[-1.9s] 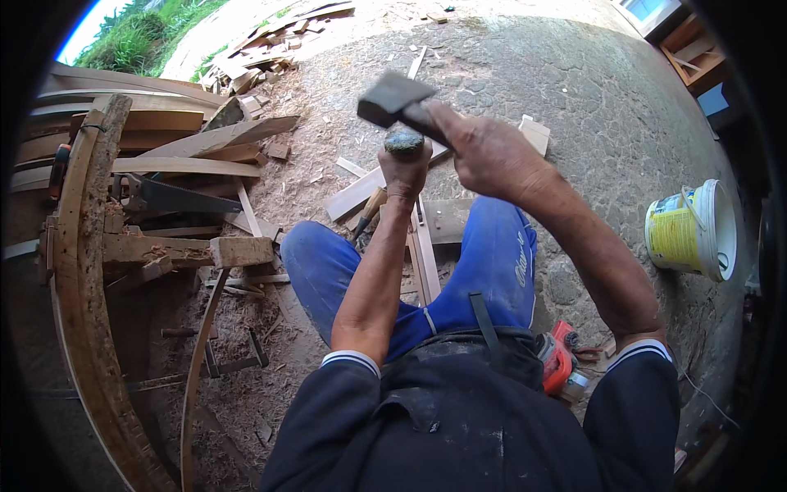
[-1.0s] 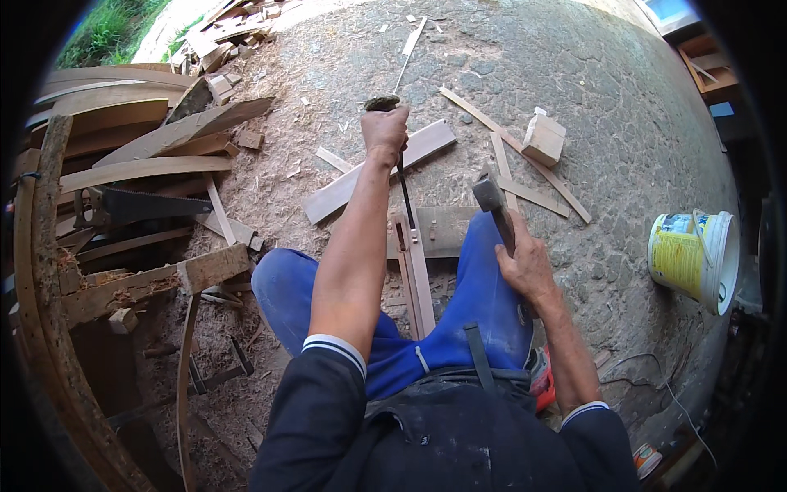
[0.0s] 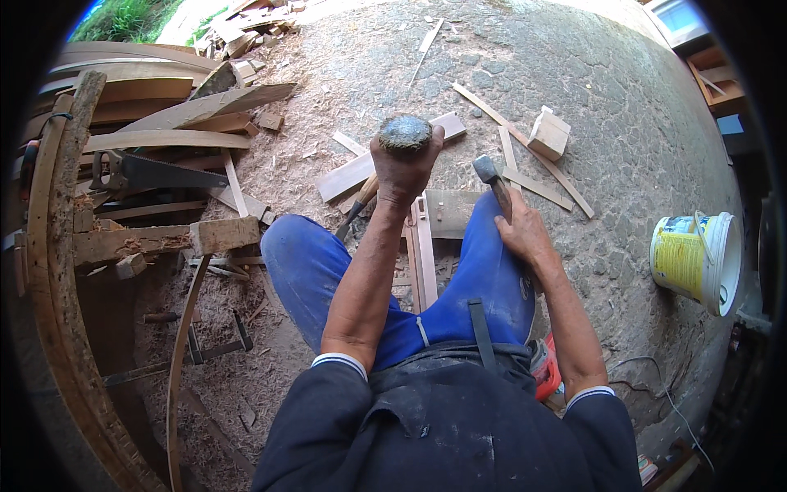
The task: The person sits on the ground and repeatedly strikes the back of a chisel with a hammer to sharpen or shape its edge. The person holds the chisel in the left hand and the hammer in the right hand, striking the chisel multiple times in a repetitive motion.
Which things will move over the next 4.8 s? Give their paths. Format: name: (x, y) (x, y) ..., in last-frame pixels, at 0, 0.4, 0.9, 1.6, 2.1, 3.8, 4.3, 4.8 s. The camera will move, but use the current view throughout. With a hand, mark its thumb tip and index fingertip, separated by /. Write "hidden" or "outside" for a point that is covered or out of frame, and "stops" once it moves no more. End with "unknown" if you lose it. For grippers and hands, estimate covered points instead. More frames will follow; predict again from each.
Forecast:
long chisel with worn wooden handle: (405, 135) (399, 134) (408, 135) (400, 132) (397, 148) (413, 149) (409, 137) (403, 102)
hatchet-style hammer with wooden handle: (494, 182) (496, 181) (496, 180) (475, 137) (433, 135) (651, 67) (642, 69) (496, 194)
left hand: (442, 132)/(429, 135) (431, 126)/(420, 138) (433, 130)/(430, 148) (434, 133)/(425, 137) (438, 132)/(426, 116) (440, 148)/(431, 150) (434, 134)/(425, 134) (425, 102)/(422, 111)
right hand: (499, 218)/(507, 191) (499, 217)/(506, 190) (498, 217)/(507, 191) (478, 202)/(491, 139) (476, 183)/(459, 129) (503, 127)/(522, 26) unknown

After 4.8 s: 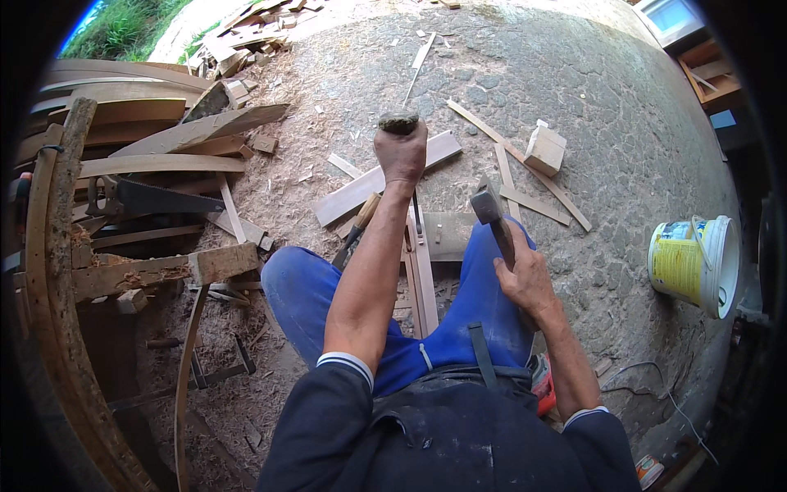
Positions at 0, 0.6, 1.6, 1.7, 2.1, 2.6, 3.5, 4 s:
long chisel with worn wooden handle: (398, 125) (408, 127) (382, 161) (375, 161) (399, 165) (399, 162) (404, 159) (403, 152)
hatchet-style hammer with wooden handle: (494, 218) (488, 226) (486, 220) (487, 219) (506, 195) (467, 157) (427, 132) (636, 117)
left hand: (421, 125)/(418, 134) (445, 123)/(434, 136) (415, 150)/(412, 169) (409, 149)/(409, 168) (425, 158)/(416, 168) (433, 158)/(424, 160) (432, 161)/(423, 154) (428, 149)/(422, 156)
right hand: (499, 263)/(504, 222) (494, 264)/(501, 224) (493, 259)/(499, 220) (493, 258)/(501, 219) (497, 250)/(508, 205) (485, 227)/(491, 144) (489, 195)/(465, 130) (553, 89)/(576, 1)

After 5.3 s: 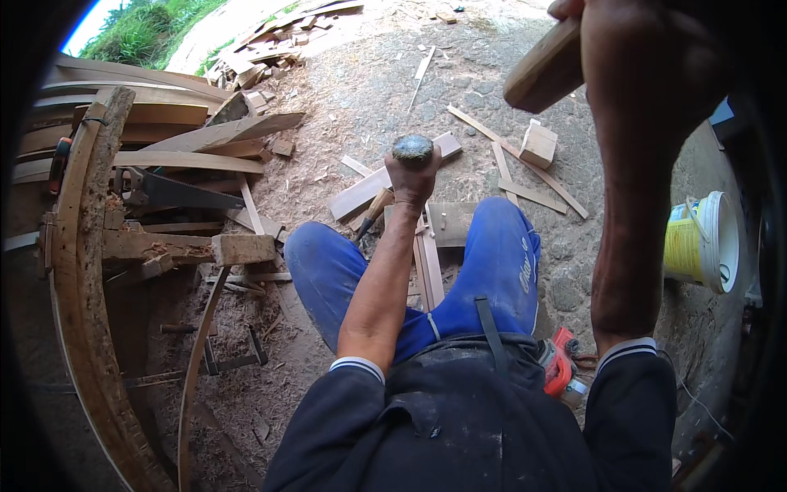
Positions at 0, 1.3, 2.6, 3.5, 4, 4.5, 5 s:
long chisel with worn wooden handle: (413, 151) (404, 124) (390, 144) (408, 148) (401, 163) (410, 145) (402, 136)
hatchet-style hammer with wooden handle: (547, 66) (499, 215) (495, 204) (471, 157) (424, 135) (578, 67) (541, 50)
left hand: (434, 153)/(426, 158) (418, 122)/(414, 128) (412, 133)/(412, 150) (436, 146)/(424, 148) (428, 145)/(418, 136) (433, 142)/(425, 146) (434, 138)/(429, 150)

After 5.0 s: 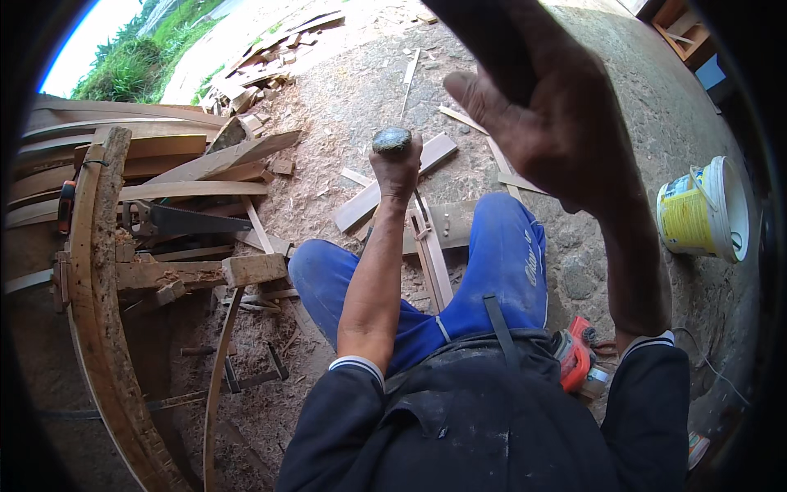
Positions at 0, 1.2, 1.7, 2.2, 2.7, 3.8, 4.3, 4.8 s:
long chisel with worn wooden handle: (392, 143) (396, 147) (423, 221) (389, 126) (393, 102) (385, 140) (405, 138) (394, 162)
hatchet-style hammer with wooden handle: (494, 37) (411, 103) (431, 186) (485, 184) (490, 202) (490, 194) (488, 177) (418, 147)
left hand: (424, 141)/(420, 154) (433, 149)/(428, 151) (439, 171)/(428, 156) (406, 124)/(407, 136) (423, 102)/(417, 115) (407, 131)/(404, 140) (425, 136)/(420, 139) (416, 141)/(408, 134)
right hand: (473, 100)/(467, 21) (473, 168)/(451, 95) (476, 214)/(452, 172) (504, 219)/(501, 180) (504, 234)/(503, 201) (503, 225)/(505, 196) (493, 214)/(493, 179) (466, 182)/(443, 141)

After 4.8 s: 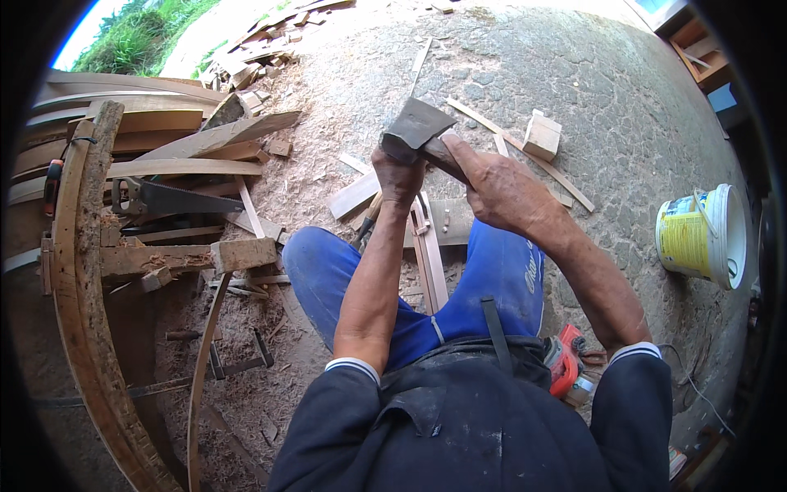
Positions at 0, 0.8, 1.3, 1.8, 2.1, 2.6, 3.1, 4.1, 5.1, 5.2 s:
long chisel with worn wooden handle: (398, 154) (411, 134) (415, 153) (413, 173) (402, 119) (400, 119) (395, 111) (402, 120) (407, 144) (409, 141)
hatchet-style hammer with wooden handle: (428, 141) (438, 83) (439, 142) (440, 156) (413, 70) (493, 190) (491, 201) (491, 196) (478, 97) (444, 98)
left hand: (424, 134)/(417, 125) (433, 137)/(429, 139) (440, 145)/(433, 141) (438, 150)/(422, 143) (424, 119)/(419, 121) (413, 116)/(413, 123) (427, 99)/(413, 105) (427, 120)/(423, 123) (431, 142)/(424, 141) (429, 142)/(422, 138)
right hand: (475, 183)/(455, 138) (481, 163)/(464, 78) (479, 196)/(465, 140) (480, 201)/(460, 159) (463, 128)/(445, 84) (504, 227)/(505, 187) (503, 232)/(505, 199) (503, 227)/(506, 198) (495, 185)/(509, 110) (480, 170)/(472, 97)

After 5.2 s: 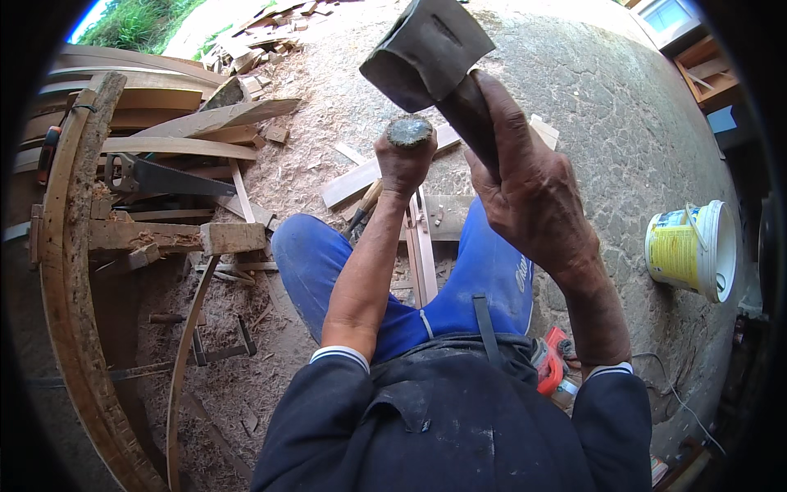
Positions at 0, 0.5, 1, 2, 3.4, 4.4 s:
long chisel with worn wooden handle: (409, 133) (409, 129) (410, 122) (407, 159) (399, 87) (418, 167)
hatchet-style hammer with wooden handle: (453, 89) (665, 24) (476, 59) (440, 149) (479, 205) (481, 189)
left hand: (429, 135)/(422, 131) (431, 129)/(426, 131) (432, 129)/(429, 131) (435, 155)/(427, 152) (425, 92)/(419, 101) (444, 164)/(433, 166)
right hand: (481, 162)/(480, 90) (556, 18)/outside (506, 156)/(514, 67) (476, 199)/(464, 151) (488, 241)/(491, 205) (482, 227)/(492, 186)

